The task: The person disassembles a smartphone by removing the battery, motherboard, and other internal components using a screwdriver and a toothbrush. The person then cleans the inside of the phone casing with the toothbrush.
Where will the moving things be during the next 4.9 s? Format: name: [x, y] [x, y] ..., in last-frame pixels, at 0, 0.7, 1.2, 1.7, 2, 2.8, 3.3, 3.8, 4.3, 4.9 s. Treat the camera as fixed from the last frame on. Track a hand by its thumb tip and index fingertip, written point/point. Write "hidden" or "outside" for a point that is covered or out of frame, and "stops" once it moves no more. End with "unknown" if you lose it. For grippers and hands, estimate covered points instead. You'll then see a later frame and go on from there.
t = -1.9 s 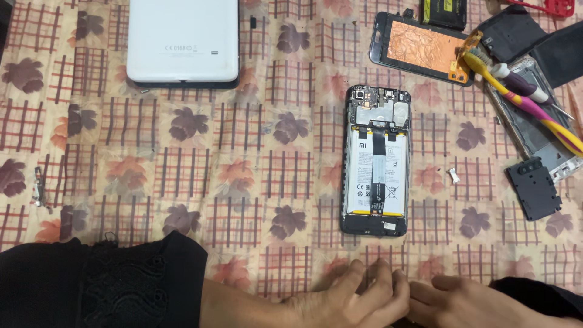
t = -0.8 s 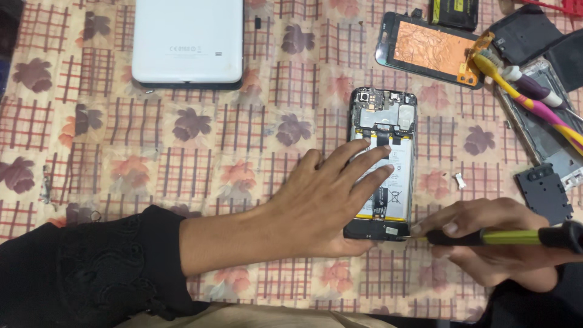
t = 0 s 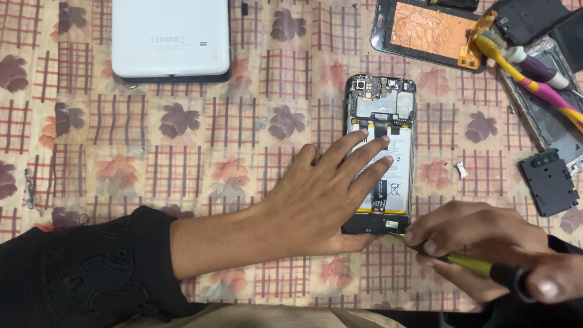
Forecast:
black and yellow-green screwdriver: [460, 260] [449, 256] [443, 261] [458, 245] [450, 257] [463, 257] [462, 247] [469, 251] [462, 249] [460, 247]
left hand: [365, 240]/[378, 159] [364, 240]/[381, 172] [365, 238]/[380, 180] [365, 238]/[380, 181] [366, 239]/[380, 181] [366, 238]/[379, 182] [369, 241]/[369, 199] [370, 245]/[360, 202] stops
right hand: [421, 269]/[452, 246] [498, 270]/[433, 241] [487, 287]/[474, 256] [430, 259]/[501, 238] [441, 278]/[482, 269] [450, 275]/[448, 247] [449, 263]/[448, 239] [433, 259]/[444, 234] [488, 268]/[429, 242] [463, 251]/[441, 230]

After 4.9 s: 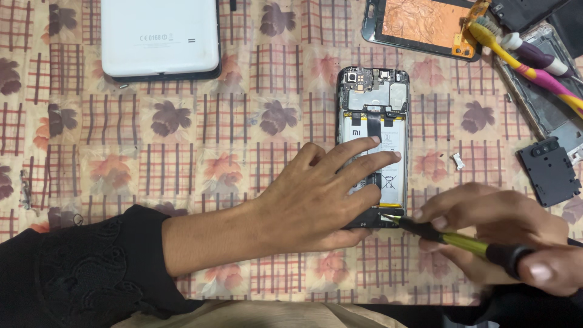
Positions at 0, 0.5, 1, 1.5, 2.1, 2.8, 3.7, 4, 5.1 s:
black and yellow-green screwdriver: [455, 240] [453, 239] [457, 247] [461, 233] [453, 248] [454, 254] [460, 259] [470, 244] [443, 260]
left hand: [366, 241]/[357, 197] [366, 241]/[359, 197] [365, 241]/[359, 199] [363, 240]/[359, 197] [364, 240]/[362, 197] [366, 238]/[373, 210] [365, 244]/[367, 214] [365, 242]/[367, 213] [348, 238]/[372, 213]
right hand: [459, 243]/[436, 223] [447, 245]/[468, 228] [460, 263]/[465, 228] [454, 251]/[470, 226] [426, 273]/[463, 251] [501, 271]/[451, 221] [524, 280]/[443, 245] [513, 252]/[439, 240] [481, 275]/[441, 238]

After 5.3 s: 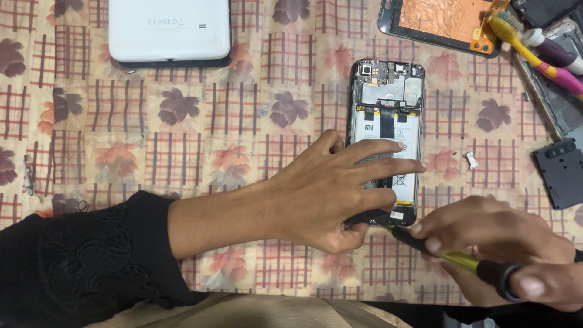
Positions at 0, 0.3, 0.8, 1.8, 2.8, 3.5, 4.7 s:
black and yellow-green screwdriver: [452, 257] [452, 255] [445, 257] [458, 261] [455, 263] [457, 268] [513, 241]
left hand: [355, 233]/[378, 209] [356, 234]/[377, 210] [356, 234]/[381, 209] [356, 233]/[382, 210] [354, 229]/[384, 208] [351, 230]/[384, 207] [389, 232]/[415, 208]
right hand: [461, 274]/[467, 237] [416, 276]/[509, 269] [418, 271]/[518, 270] [435, 276]/[469, 261] [410, 277]/[424, 247] [494, 277]/[438, 261] [535, 242]/[468, 217]

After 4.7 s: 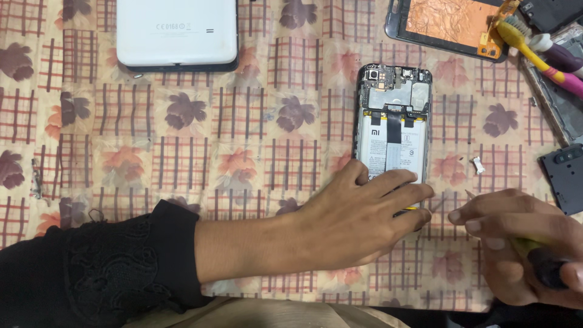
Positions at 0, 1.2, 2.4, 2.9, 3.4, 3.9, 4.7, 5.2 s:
black and yellow-green screwdriver: [519, 244] [524, 256] [484, 265] [424, 190] [426, 213] [423, 214] [452, 197] [445, 198]
black phone speaker module: hidden hidden [388, 215] [385, 200] [381, 210] [380, 212] [303, 125] [303, 124]
left hand: [393, 234]/[419, 211] [355, 246]/[398, 211] [361, 221]/[375, 213] [362, 214]/[382, 197] [369, 219]/[385, 207] [375, 227]/[391, 208] [283, 120]/[293, 105] [280, 112]/[306, 86]
right hand: [542, 246]/[474, 219] [498, 243]/[465, 234] [459, 276]/[464, 255] [413, 214]/[435, 184] [406, 224]/[422, 196] [410, 225]/[427, 198] [426, 195]/[454, 173] [427, 199]/[445, 176]

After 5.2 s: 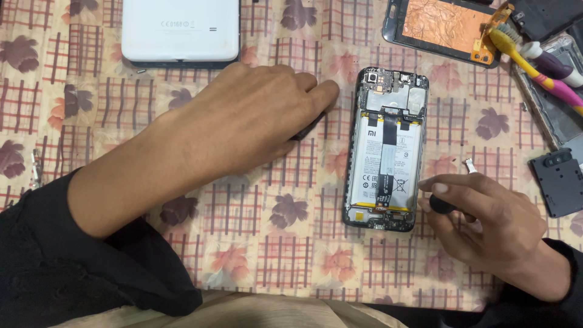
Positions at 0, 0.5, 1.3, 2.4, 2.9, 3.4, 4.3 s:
black and yellow-green screwdriver: [446, 204] [405, 255] [406, 255] [405, 255] [404, 255] [408, 254] hidden
black phone speaker module: [308, 128] [309, 141] [311, 162] [314, 153] [313, 153] [320, 149] [288, 109]
left hand: [285, 115]/[312, 90] [285, 122]/[315, 103] [290, 126]/[325, 113] [302, 170]/[315, 119] [305, 174]/[322, 120] [315, 177]/[326, 110] [360, 241]/[354, 239]
right hand: [429, 205]/[446, 183] [410, 254]/[400, 244] [403, 261]/[378, 251] [408, 261]/[376, 249] [404, 261]/[374, 249] [409, 261]/[378, 249] [415, 267]/[413, 253]

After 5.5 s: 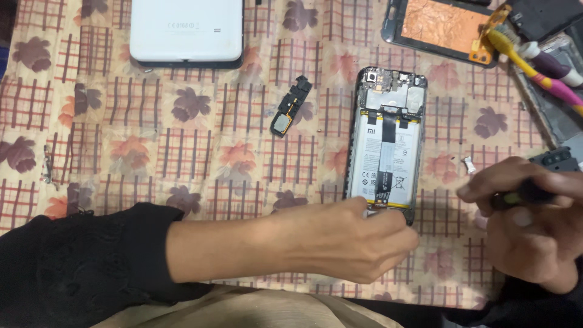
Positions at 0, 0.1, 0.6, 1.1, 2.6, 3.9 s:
black and yellow-green screwdriver: [515, 197] [525, 199] [504, 184] [560, 175] [464, 162] [492, 165]
left hand: [384, 232]/[358, 231] [362, 191]/[346, 197] [345, 180]/[357, 108] [346, 210]/[376, 114] [347, 217]/[373, 114] [347, 213]/[371, 114]
right hand: [511, 198]/[535, 160] [528, 199]/[566, 176] [483, 187]/[575, 150] [531, 150]/[481, 142] [430, 161]/[431, 143] [479, 156]/[455, 147]

